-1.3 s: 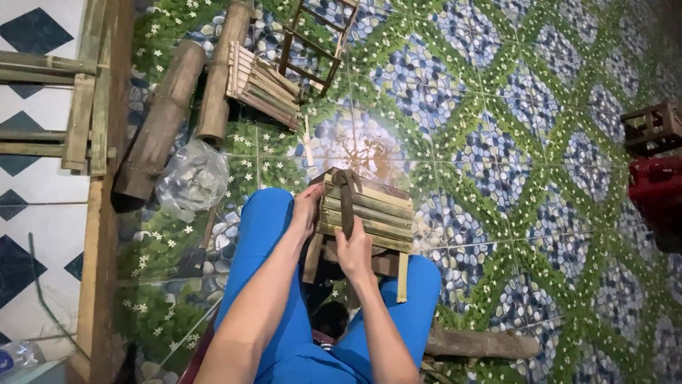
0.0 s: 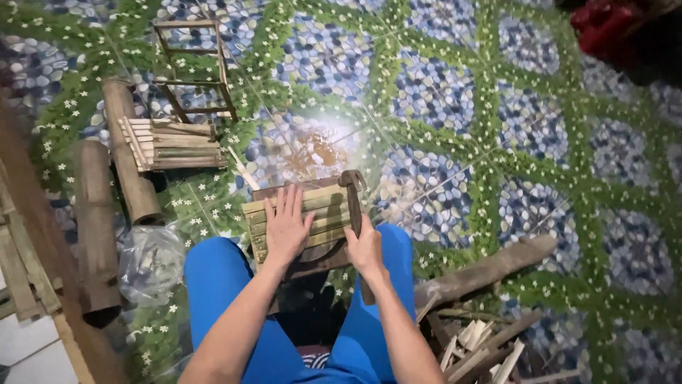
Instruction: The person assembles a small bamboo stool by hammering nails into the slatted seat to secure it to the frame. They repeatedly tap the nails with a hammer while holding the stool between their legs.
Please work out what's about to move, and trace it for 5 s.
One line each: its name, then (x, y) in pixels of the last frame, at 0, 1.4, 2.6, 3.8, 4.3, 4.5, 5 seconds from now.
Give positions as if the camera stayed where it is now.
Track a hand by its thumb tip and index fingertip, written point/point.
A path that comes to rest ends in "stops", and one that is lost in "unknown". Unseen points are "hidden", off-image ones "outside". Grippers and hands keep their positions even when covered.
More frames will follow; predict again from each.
claw hammer with dark wooden handle: (357, 224) (361, 252) (349, 274) (348, 275) (348, 272) (348, 273) (352, 277)
right hand: (348, 228)/(352, 223) (352, 267)/(362, 251) (334, 272)/(336, 265) (332, 272)/(336, 267) (331, 270)/(333, 266) (331, 269)/(333, 269) (336, 270)/(342, 271)

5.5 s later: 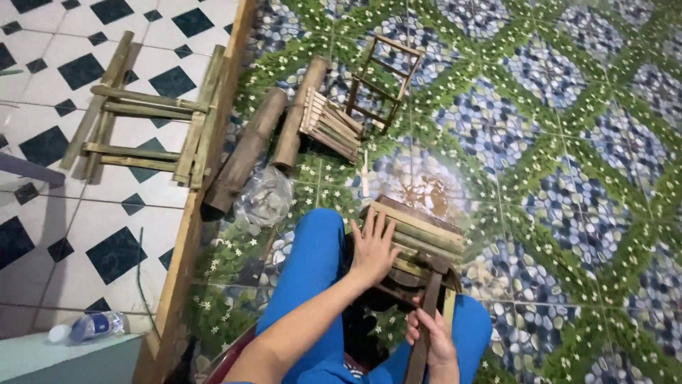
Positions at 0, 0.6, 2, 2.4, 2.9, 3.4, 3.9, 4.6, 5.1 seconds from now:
claw hammer with dark wooden handle: (427, 311) (435, 298) (435, 302) (437, 309) (433, 310) (433, 311) (432, 311) (430, 311) (401, 289)
left hand: (402, 249)/(395, 221) (415, 251)/(415, 225) (416, 251)/(415, 223) (417, 252)/(417, 227) (383, 233)/(373, 210) (370, 228)/(367, 230) (375, 230)/(369, 240) (375, 233)/(367, 229) (367, 238)/(367, 235)
right hand: (420, 308)/(412, 300) (420, 304)/(427, 305) (422, 305)/(430, 301) (427, 309)/(434, 301) (421, 306)/(425, 308) (422, 307)/(425, 310) (422, 305)/(426, 310) (419, 306)/(421, 306) (391, 293)/(397, 284)

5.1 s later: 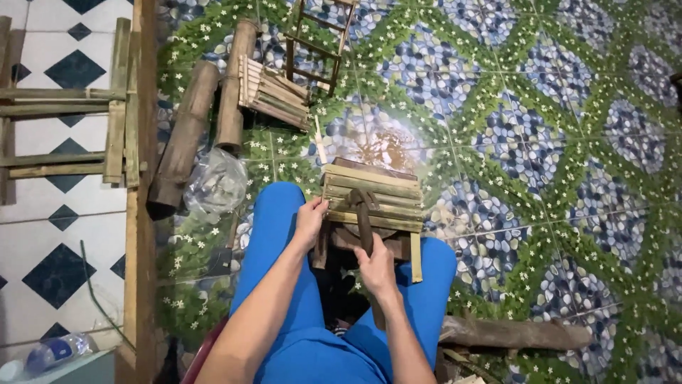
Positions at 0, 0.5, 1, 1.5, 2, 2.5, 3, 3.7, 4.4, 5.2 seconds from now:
claw hammer with dark wooden handle: (368, 243) (354, 237) (351, 238) (353, 242) (349, 243) (348, 251) (380, 252) (421, 269) (418, 254) (418, 238)
left hand: (327, 201)/(327, 199) (324, 202)/(327, 200) (321, 204)/(328, 205) (321, 201)/(322, 201) (324, 202)/(324, 200) (321, 202)/(322, 201) (325, 204)/(321, 201) (395, 218)/(387, 192) (386, 209)/(375, 178) (382, 203)/(372, 172)
right hand: (359, 249)/(364, 240) (344, 246)/(354, 232) (345, 247)/(353, 233) (345, 254)/(356, 240) (341, 254)/(350, 242) (342, 261)/(349, 250) (369, 263)/(378, 249) (411, 266)/(419, 258) (406, 254)/(415, 245) (408, 238)/(416, 236)

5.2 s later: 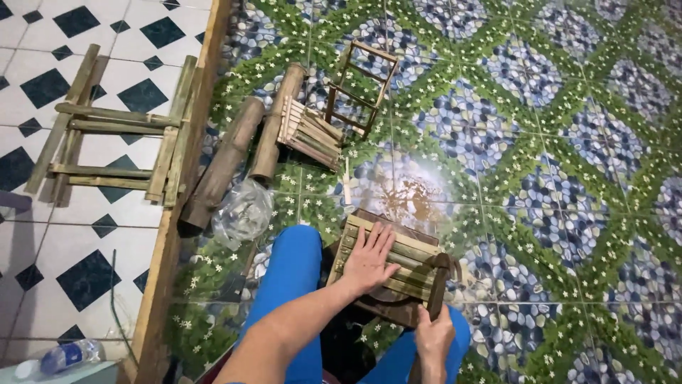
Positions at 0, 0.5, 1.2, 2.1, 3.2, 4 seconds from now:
claw hammer with dark wooden handle: (434, 307) (439, 297) (440, 299) (444, 298) (430, 353) (409, 340)
left hand: (401, 265)/(395, 232) (401, 265)/(395, 231) (400, 264)/(396, 231) (403, 269)/(396, 236) (375, 246)/(372, 229) (345, 248)/(344, 247)
right hand: (423, 305)/(432, 304) (428, 298)/(436, 300) (431, 294)/(440, 290) (436, 298)/(443, 293) (422, 338)/(421, 350) (398, 337)/(411, 327)

